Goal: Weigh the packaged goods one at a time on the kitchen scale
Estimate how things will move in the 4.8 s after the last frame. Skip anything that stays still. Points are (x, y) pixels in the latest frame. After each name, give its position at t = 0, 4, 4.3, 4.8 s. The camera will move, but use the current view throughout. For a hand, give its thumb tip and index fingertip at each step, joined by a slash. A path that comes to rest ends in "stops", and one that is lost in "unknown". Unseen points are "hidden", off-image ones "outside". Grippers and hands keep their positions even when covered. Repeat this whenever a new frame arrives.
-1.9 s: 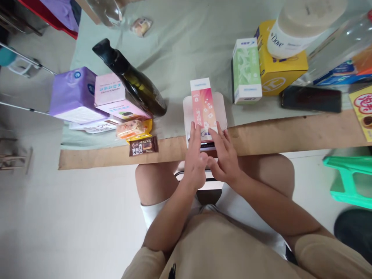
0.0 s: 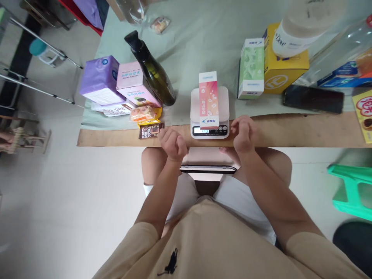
green toothpaste box: (252, 68) (239, 69) (208, 95) (208, 98)
left hand: (181, 132)/(180, 142) (248, 121)/(243, 94) (211, 144)/(206, 114) (179, 122)/(180, 124)
right hand: (242, 117)/(230, 127) (238, 118)/(241, 95) (210, 137)/(207, 118) (236, 128)/(229, 117)

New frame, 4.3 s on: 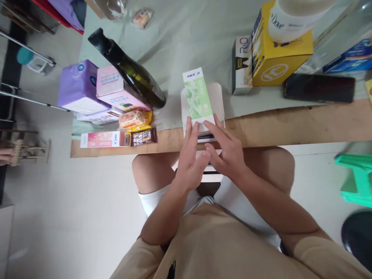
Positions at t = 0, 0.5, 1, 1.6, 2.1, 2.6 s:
left hand: (204, 155)/(197, 120) (168, 131)/(171, 132) (174, 131)/(163, 141) (181, 132)/(166, 143) (195, 136)/(176, 147) (197, 143)/(189, 116)
right hand: (204, 144)/(200, 124) (232, 134)/(224, 120) (265, 108)/(247, 121) (253, 112)/(239, 125) (224, 127)/(216, 136) (210, 130)/(211, 114)

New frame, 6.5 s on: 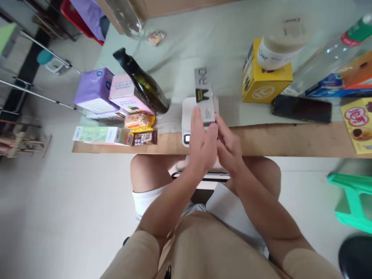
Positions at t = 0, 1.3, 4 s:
silver R&O toothpaste box: (204, 95) (90, 132) (90, 132)
left hand: (214, 120)/(201, 105) (165, 128)/(164, 144) (104, 158)/(76, 138)
right hand: (210, 136)/(211, 114) (232, 123)/(232, 123) (131, 137)/(118, 129)

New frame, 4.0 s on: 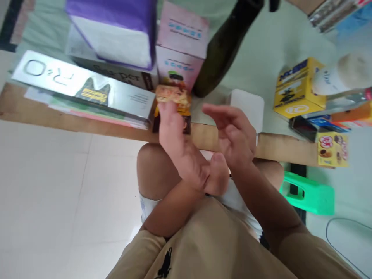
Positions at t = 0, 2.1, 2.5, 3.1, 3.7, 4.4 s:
Dove cream jar: (340, 76) (295, 99) (278, 100) stops
left hand: (217, 157)/(167, 108) (294, 92)/(272, 86) (264, 92)/(255, 86) (251, 104)/(231, 117) (250, 105)/(231, 120) (249, 106)/(238, 111)
right hand: (227, 125)/(218, 109) (313, 111)/(285, 106) (302, 108)/(277, 108) (307, 106)/(291, 112) (309, 104)/(291, 112) (298, 105)/(285, 107)

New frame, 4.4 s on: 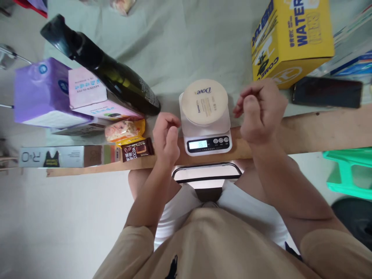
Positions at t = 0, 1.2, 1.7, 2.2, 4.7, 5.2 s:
Dove cream jar: (205, 104) (166, 65) (158, 69) (147, 68) stops
yellow WATER box: (292, 42) (292, 42) (292, 42) (292, 42) (194, 96) (206, 99)
left hand: (173, 125)/(180, 127) (161, 78)/(173, 74) (170, 100)/(182, 106) (162, 116)/(177, 136) (177, 159)/(192, 120) (192, 146)/(191, 118)
right hand: (244, 95)/(237, 100) (165, 36)/(170, 48) (153, 47)/(156, 52) (166, 36)/(166, 44) (212, 156)/(220, 99) unknown

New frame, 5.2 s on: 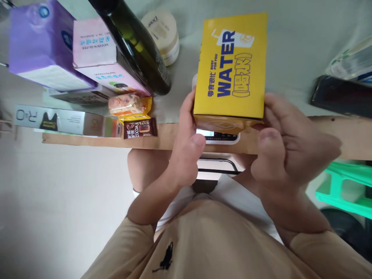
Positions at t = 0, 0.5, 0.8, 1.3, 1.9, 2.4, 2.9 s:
left hand: (207, 121)/(208, 95) (179, 114)/(185, 97) (186, 112)/(175, 123) (192, 127)/(167, 140) (178, 111)/(177, 107) (167, 117)/(173, 135) (179, 127)/(191, 112)

